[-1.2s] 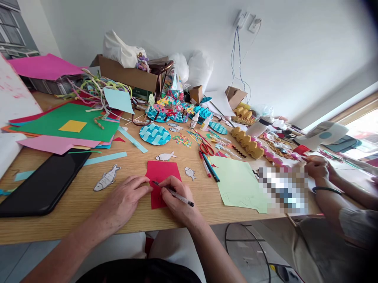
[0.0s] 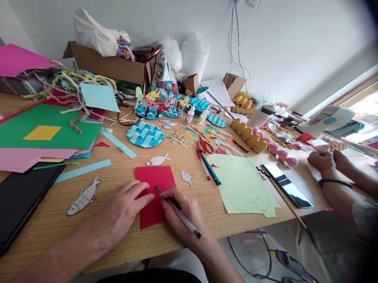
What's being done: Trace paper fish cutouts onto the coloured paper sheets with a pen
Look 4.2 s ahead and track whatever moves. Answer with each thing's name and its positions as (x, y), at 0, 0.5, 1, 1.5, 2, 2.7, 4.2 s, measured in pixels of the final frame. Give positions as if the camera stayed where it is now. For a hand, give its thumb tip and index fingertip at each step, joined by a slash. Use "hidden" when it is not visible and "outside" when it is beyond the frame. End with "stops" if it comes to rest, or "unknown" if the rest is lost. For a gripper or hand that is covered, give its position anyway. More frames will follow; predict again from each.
clear pen with black tip: (177, 211) (180, 207) (177, 211) (174, 209) (174, 209) (173, 209) (182, 206)

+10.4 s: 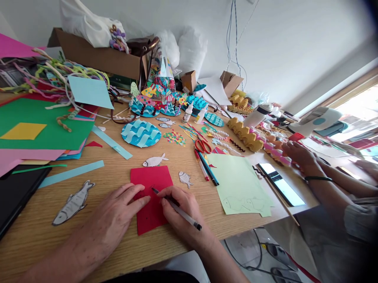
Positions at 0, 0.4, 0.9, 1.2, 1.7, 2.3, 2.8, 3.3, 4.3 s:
clear pen with black tip: (176, 208) (176, 207) (176, 207) (177, 207) (177, 206) (177, 206) (177, 207) (178, 207) (188, 209)
right hand: (165, 201)/(157, 198) (164, 200)/(156, 199) (164, 200)/(156, 198) (165, 199)/(157, 198) (166, 199)/(158, 197) (166, 198)/(158, 196) (166, 199)/(158, 198) (166, 199)/(158, 198) (173, 200)/(167, 198)

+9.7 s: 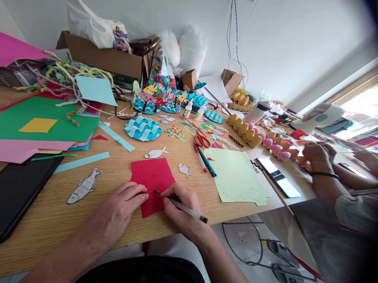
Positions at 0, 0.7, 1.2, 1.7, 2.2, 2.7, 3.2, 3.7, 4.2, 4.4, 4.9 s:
clear pen with black tip: (180, 205) (180, 204) (181, 204) (181, 204) (182, 204) (182, 205) (181, 205) (181, 205) (212, 217) (220, 230) (215, 239)
left hand: (128, 201)/(150, 197) (128, 200)/(150, 197) (129, 200)/(150, 197) (127, 200)/(150, 197) (128, 199)/(150, 196) (127, 200)/(150, 197) (129, 200)/(150, 197) (128, 200)/(150, 197) (130, 198)/(150, 197) (127, 192)/(143, 188) (112, 210)/(121, 202)
right hand: (168, 199)/(161, 200) (168, 198)/(161, 198) (168, 198)/(162, 198) (169, 198)/(163, 198) (170, 198)/(163, 199) (169, 199)/(163, 199) (169, 199)/(163, 199) (170, 199)/(163, 199) (191, 204)/(186, 204) (200, 209)/(196, 209) (200, 216)/(192, 213)

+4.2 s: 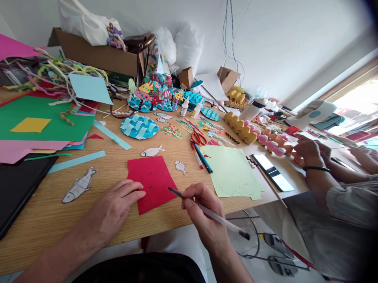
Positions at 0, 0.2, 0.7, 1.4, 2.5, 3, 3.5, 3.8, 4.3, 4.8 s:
clear pen with black tip: (207, 211) (215, 223) (210, 233) (182, 215) (277, 188) (261, 181) (194, 162) (181, 156) (186, 154) (181, 155)
small red paper sheet: (151, 183) (151, 183) (151, 183) (151, 184) (241, 177) stops
left hand: (127, 196)/(147, 194) (123, 190)/(139, 185) (108, 207)/(118, 199) (137, 164)/(138, 160) (152, 170)/(152, 168) (131, 163)/(132, 162) (108, 130)/(109, 130) (116, 146)/(119, 148) (137, 150)/(142, 152) (130, 150)/(137, 151)
right hand: (186, 199)/(182, 200) (196, 204)/(191, 204) (196, 211)/(188, 209) (174, 206)/(169, 195) (259, 176)/(262, 174) (251, 172)/(249, 169) (185, 155)/(176, 153) (182, 148)/(171, 142) (183, 160)/(180, 158) (176, 162)/(174, 158)

